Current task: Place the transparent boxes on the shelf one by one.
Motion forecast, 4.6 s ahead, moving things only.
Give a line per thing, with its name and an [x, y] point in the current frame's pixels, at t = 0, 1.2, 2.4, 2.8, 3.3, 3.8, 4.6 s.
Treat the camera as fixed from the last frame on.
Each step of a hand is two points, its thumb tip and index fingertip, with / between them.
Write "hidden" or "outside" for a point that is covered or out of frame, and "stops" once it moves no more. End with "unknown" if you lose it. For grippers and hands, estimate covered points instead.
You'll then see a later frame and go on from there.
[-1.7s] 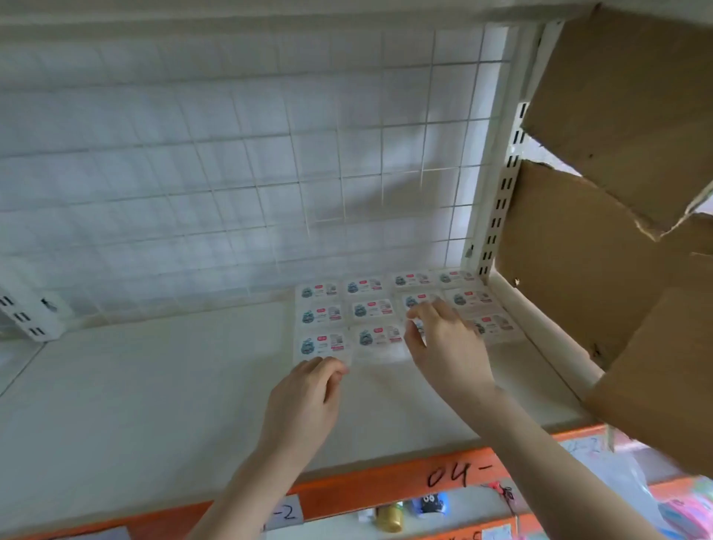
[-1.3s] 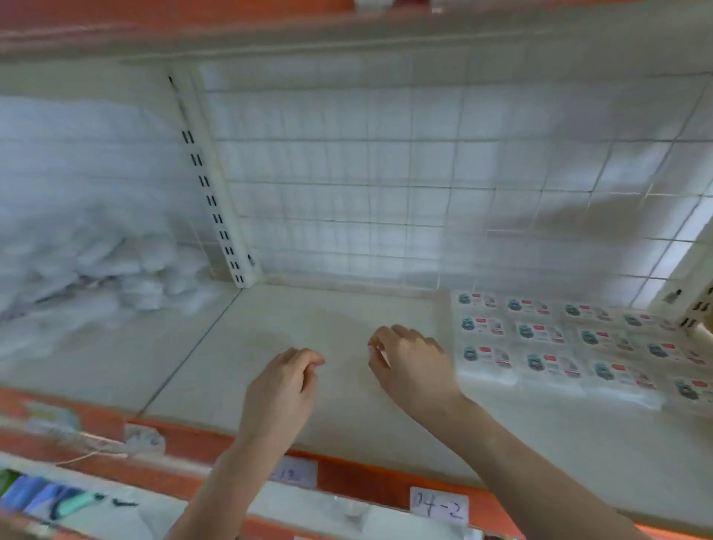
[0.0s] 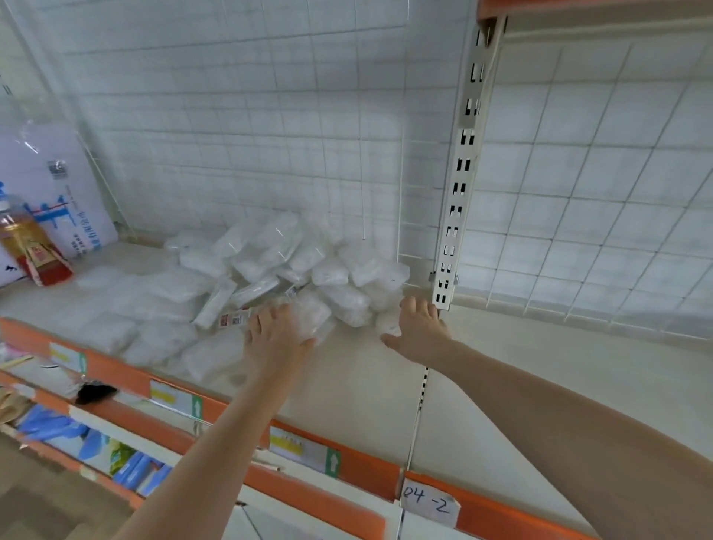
clear plastic box with label: [304, 313] outside outside outside outside outside outside
clear plastic box with label: [392, 322] outside outside outside outside outside outside
left hand: [312, 335]/[284, 306] outside/[691, 392] outside outside outside outside outside
right hand: [380, 335]/[404, 303] outside outside outside outside outside outside

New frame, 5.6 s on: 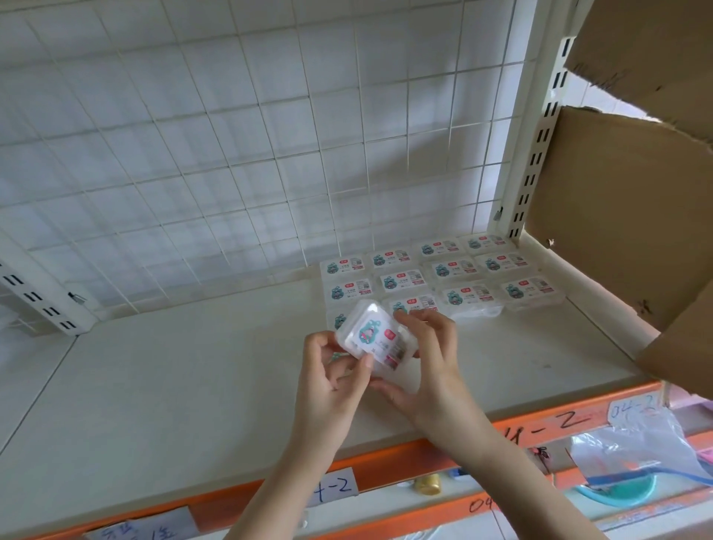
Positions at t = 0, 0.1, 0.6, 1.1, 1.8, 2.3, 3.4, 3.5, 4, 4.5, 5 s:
clear plastic box with label: [377, 336] [387, 333] [434, 349] [425, 347] [428, 346] [428, 348] hidden hidden hidden hidden hidden
left hand: [372, 356]/[353, 343] [373, 355]/[364, 349] [371, 396]/[386, 369] [378, 381]/[370, 353] [369, 386]/[375, 357] [350, 370]/[359, 349] outside outside outside outside outside
right hand: [366, 383]/[393, 315] [376, 369]/[403, 308] [452, 370]/[438, 329] [460, 366]/[437, 340] [444, 373]/[438, 345] [441, 362]/[434, 346] outside outside outside outside outside

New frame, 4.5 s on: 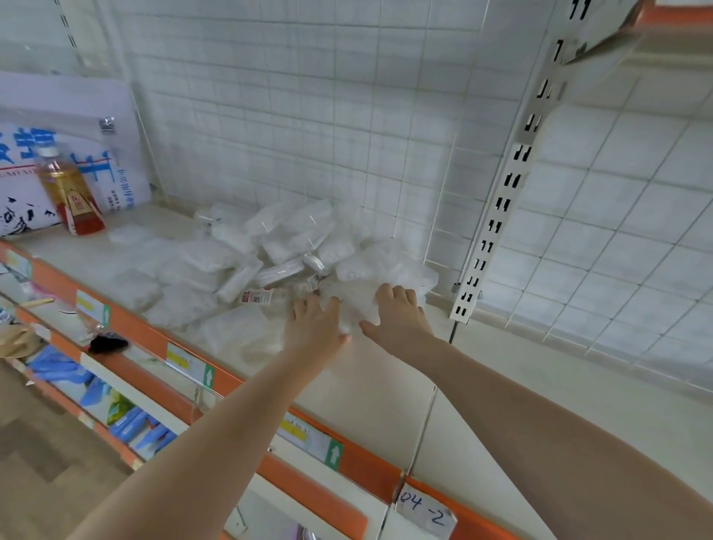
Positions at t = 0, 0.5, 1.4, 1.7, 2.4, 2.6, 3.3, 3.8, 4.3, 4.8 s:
clear plastic box with label: [338, 320] [341, 332] outside outside outside outside outside outside outside outside
clear plastic box with label: [365, 301] [407, 303] outside hidden hidden hidden hidden hidden hidden hidden
left hand: [347, 330]/[332, 297] [350, 340]/[319, 294] outside outside outside outside outside outside outside outside
right hand: [362, 319]/[380, 294] [417, 305]/[429, 302] outside outside outside outside outside outside outside outside

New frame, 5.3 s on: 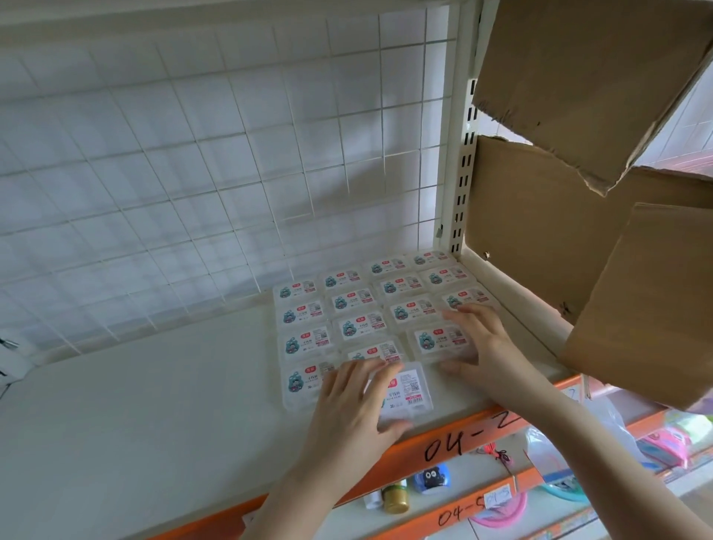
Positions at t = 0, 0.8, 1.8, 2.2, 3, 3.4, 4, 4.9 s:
clear plastic box with label: [401, 392] [377, 368] [444, 388] [476, 377] [497, 320] [491, 326] [488, 326] hidden
left hand: [413, 422]/[398, 365] [396, 385]/[371, 346] [417, 355]/[415, 343] [443, 367]/[441, 353] [431, 371]/[445, 351] [433, 375]/[446, 354] [423, 368]/[436, 359] [30, 498]/[42, 481]
right hand: [440, 363]/[442, 310] [452, 342]/[447, 323] [446, 378]/[441, 343] [463, 388]/[470, 335] [502, 344]/[482, 295] [494, 333]/[499, 325] [490, 325]/[491, 327] [119, 443]/[117, 441]

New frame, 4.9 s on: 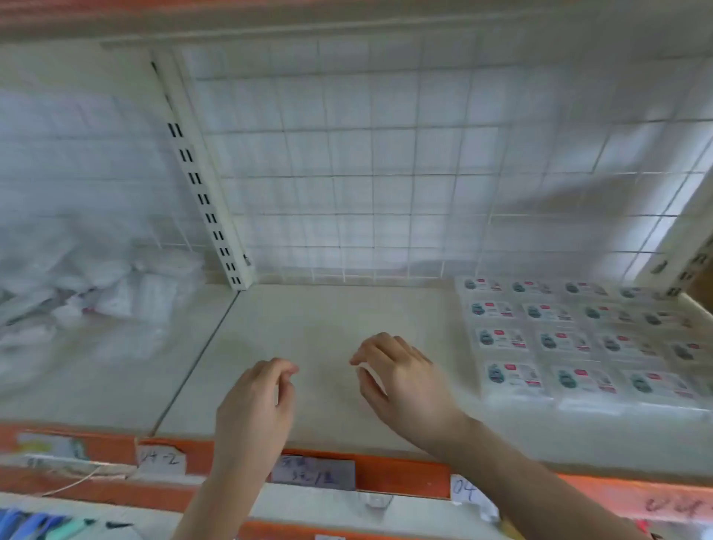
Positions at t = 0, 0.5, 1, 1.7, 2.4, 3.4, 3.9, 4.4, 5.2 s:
clear plastic box with label: hidden hidden outside [35, 362] [327, 344] [439, 365] [493, 375] [545, 384] [525, 428]
clear plastic box with label: hidden hidden [57, 348] [55, 351] [329, 367] [469, 391] [469, 391] [475, 400] [434, 396]
left hand: [282, 384]/[294, 375] [33, 406]/[52, 388] outside [48, 393]/[26, 355] [330, 366]/[317, 325] [446, 364]/[441, 359] [476, 377]/[480, 378] [489, 423]/[495, 401] [427, 430]/[422, 389]
right hand: [362, 369]/[353, 367] [135, 358]/[138, 344] [110, 364]/[124, 328] [119, 360]/[135, 319] [371, 388]/[390, 350] [477, 411]/[494, 366] [536, 388]/[550, 372] [539, 423]/[568, 366] [537, 454]/[528, 413]

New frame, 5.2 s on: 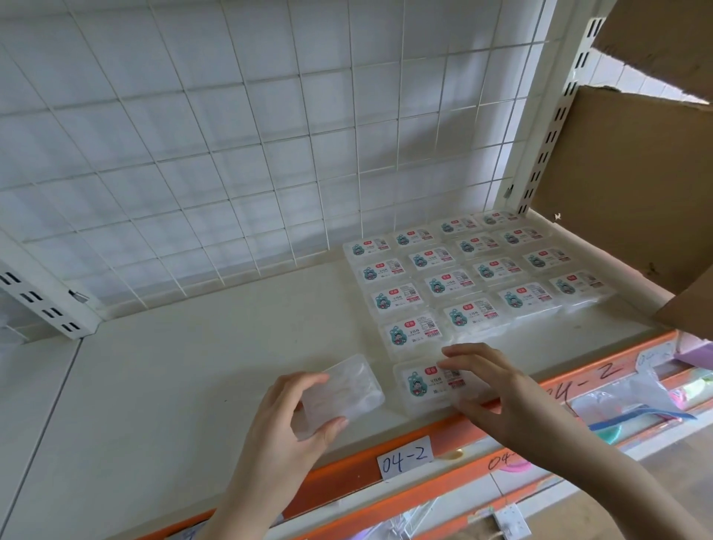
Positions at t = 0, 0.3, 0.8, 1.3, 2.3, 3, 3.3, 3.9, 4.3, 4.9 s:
clear plastic box with label: [340, 394] [341, 395] [365, 373] [474, 339] [511, 354] [508, 355] [508, 355] hidden hidden hidden
left hand: [347, 423]/[332, 381] [349, 419]/[334, 383] [355, 390]/[350, 359] [451, 383]/[462, 353] [449, 386]/[437, 358] [389, 366]/[395, 358] [273, 416]/[289, 409] outside outside outside
right hand: [452, 399]/[436, 366] [449, 396]/[433, 362] [443, 387]/[426, 356] [451, 383]/[476, 318] [514, 374]/[510, 328] [533, 345]/[509, 335] [388, 373]/[369, 371] outside outside outside

